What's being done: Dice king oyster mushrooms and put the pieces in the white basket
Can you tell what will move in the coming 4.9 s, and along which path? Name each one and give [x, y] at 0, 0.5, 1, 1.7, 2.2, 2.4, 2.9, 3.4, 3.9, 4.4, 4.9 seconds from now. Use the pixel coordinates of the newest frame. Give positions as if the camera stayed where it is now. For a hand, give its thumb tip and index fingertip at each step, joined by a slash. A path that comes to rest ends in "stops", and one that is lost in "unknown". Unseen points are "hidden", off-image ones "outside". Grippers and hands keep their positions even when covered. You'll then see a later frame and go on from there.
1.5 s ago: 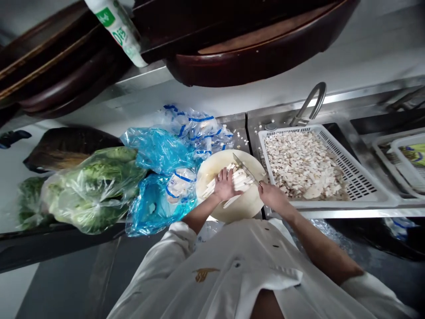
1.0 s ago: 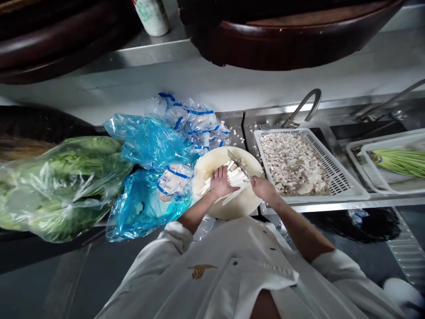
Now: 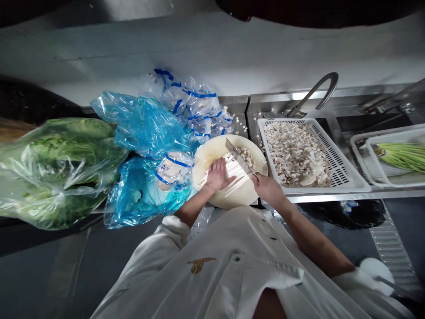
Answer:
steel cleaver: [240, 159] [234, 164] [232, 163] [227, 168] [224, 172] [222, 173] [219, 179] [211, 178] [213, 176] [212, 179] [218, 181]
left hand: [235, 177]/[224, 159] [231, 178]/[221, 160] [225, 179]/[219, 164] [219, 182]/[219, 170] [214, 185]/[216, 176] [214, 186]/[215, 178] [215, 192]/[214, 183] [210, 190]/[210, 184] [217, 189]/[215, 181] [212, 194]/[213, 187] [211, 192]/[211, 189]
right hand: [250, 176]/[252, 178] [246, 178]/[248, 180] [242, 180]/[245, 181] [237, 185]/[241, 186] [233, 188]/[238, 189] [232, 188]/[237, 190] [229, 192]/[234, 193] [223, 193]/[227, 194] [225, 187]/[228, 190] [226, 192]/[229, 194] [231, 197]/[236, 201]

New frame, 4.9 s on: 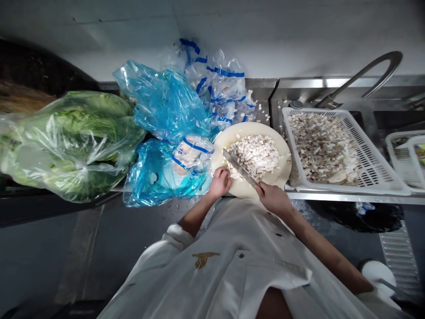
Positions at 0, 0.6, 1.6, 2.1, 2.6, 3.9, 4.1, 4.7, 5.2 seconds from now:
steel cleaver: [240, 169] [235, 173] [239, 175] [243, 174] [288, 168] [294, 175] [293, 176] [292, 192] [393, 200]
left hand: [231, 179]/[231, 176] [231, 183]/[233, 179] [233, 185]/[233, 182] [235, 180]/[233, 176] [267, 182]/[268, 163] [280, 173]/[280, 168] [278, 169]/[274, 168] [284, 166]/[283, 161] [352, 162]/[351, 153]
right hand: [254, 187]/[257, 190] [250, 186]/[253, 189] [260, 188]/[261, 191] [262, 187]/[262, 191] [296, 186]/[293, 189] [309, 199]/[304, 202] [307, 199]/[302, 202] [300, 199]/[301, 204] [410, 229]/[398, 232]

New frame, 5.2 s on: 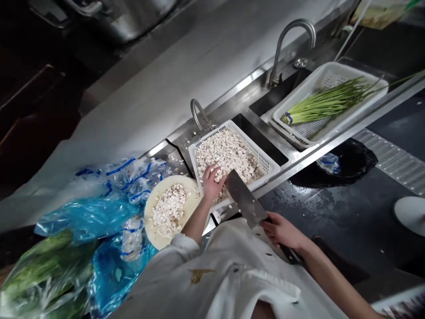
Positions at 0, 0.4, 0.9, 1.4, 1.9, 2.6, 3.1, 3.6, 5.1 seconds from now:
steel cleaver: [244, 199] [268, 183] [259, 176] [264, 182] [256, 186] [202, 219] [200, 220] [197, 220] [194, 211]
large mushroom slice: [232, 187] [233, 187] [234, 186] [234, 187] [210, 187] [188, 216] [187, 215] [187, 214] hidden
left hand: [224, 175]/[220, 168] [237, 169]/[236, 162] [228, 194]/[237, 188] [230, 192]/[235, 189] [212, 193]/[212, 187] [188, 223]/[184, 215] [189, 219]/[184, 215] [188, 221]/[188, 218] [182, 225]/[183, 220]
right hand: [253, 224]/[262, 225] [278, 210]/[287, 216] [269, 200]/[279, 205] [270, 208]/[281, 213] [256, 216]/[268, 221] [219, 240]/[222, 242] [216, 239]/[220, 243] [214, 240]/[218, 242] [208, 227]/[212, 232]

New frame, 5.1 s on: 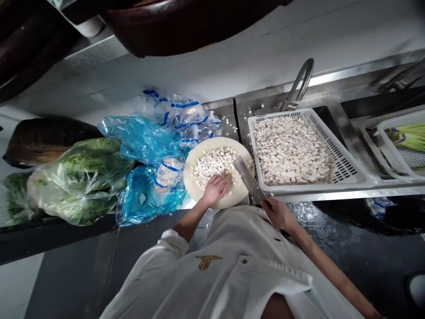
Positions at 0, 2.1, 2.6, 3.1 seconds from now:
steel cleaver: [249, 181] [352, 176] [286, 175] [241, 174]
left hand: [227, 187]/[229, 184] [320, 139]/[313, 132] [255, 156]/[254, 153] [234, 164]/[233, 157]
right hand: [262, 202]/[262, 208] [345, 201]/[346, 205] unknown

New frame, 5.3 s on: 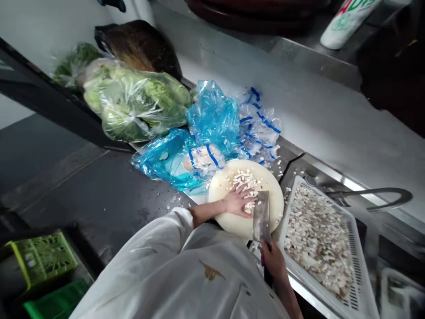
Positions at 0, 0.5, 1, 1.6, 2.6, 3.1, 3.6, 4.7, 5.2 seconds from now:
steel cleaver: [262, 217] [247, 219] [339, 280] [297, 224] [253, 206] [335, 286] [392, 314] [355, 282] [254, 214]
batch of cut mushroom pieces: [246, 186] [245, 183] [246, 181] [246, 181] [255, 195] [346, 248] hidden hidden hidden
left hand: [250, 216]/[256, 198] [254, 199]/[255, 193] [343, 244]/[346, 238] [259, 228]/[261, 212] [258, 199]/[258, 190] [342, 245]/[345, 241] [304, 231]/[309, 231] [275, 215]/[275, 212] unknown
right hand: [257, 236]/[259, 245] [246, 231]/[249, 239] [338, 306]/[334, 310] [287, 239]/[284, 245] [244, 218]/[246, 224] [329, 314]/outside outside [324, 296]/[329, 314] [258, 238]/[257, 241]

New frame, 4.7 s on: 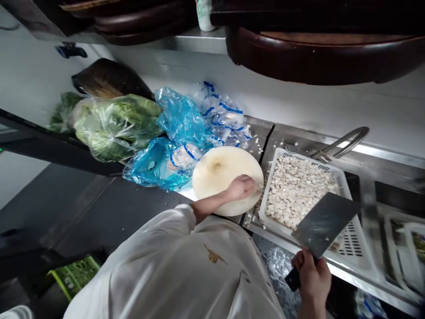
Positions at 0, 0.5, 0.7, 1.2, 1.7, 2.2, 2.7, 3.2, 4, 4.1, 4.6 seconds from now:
steel cleaver: [325, 225] [234, 192] [234, 189] [239, 186] [237, 190] [237, 187] [232, 177] [229, 167] [229, 173] [229, 167] [230, 176]
clear mushroom bag with blue stripes: [185, 158] [182, 154] [181, 152] [179, 149] [171, 149] [173, 153] stops
whole king oyster mushroom: hidden hidden hidden hidden [179, 138] [227, 179] [224, 175] stops
right hand: [299, 245]/[307, 260] [240, 212]/[241, 215] [238, 206]/[240, 210] [240, 206]/[239, 208] [241, 206]/[241, 214] [243, 209]/[241, 211] [233, 198]/[235, 203] [229, 185]/[232, 191] [229, 189]/[232, 197] [229, 185]/[232, 192] [232, 192]/[234, 200]

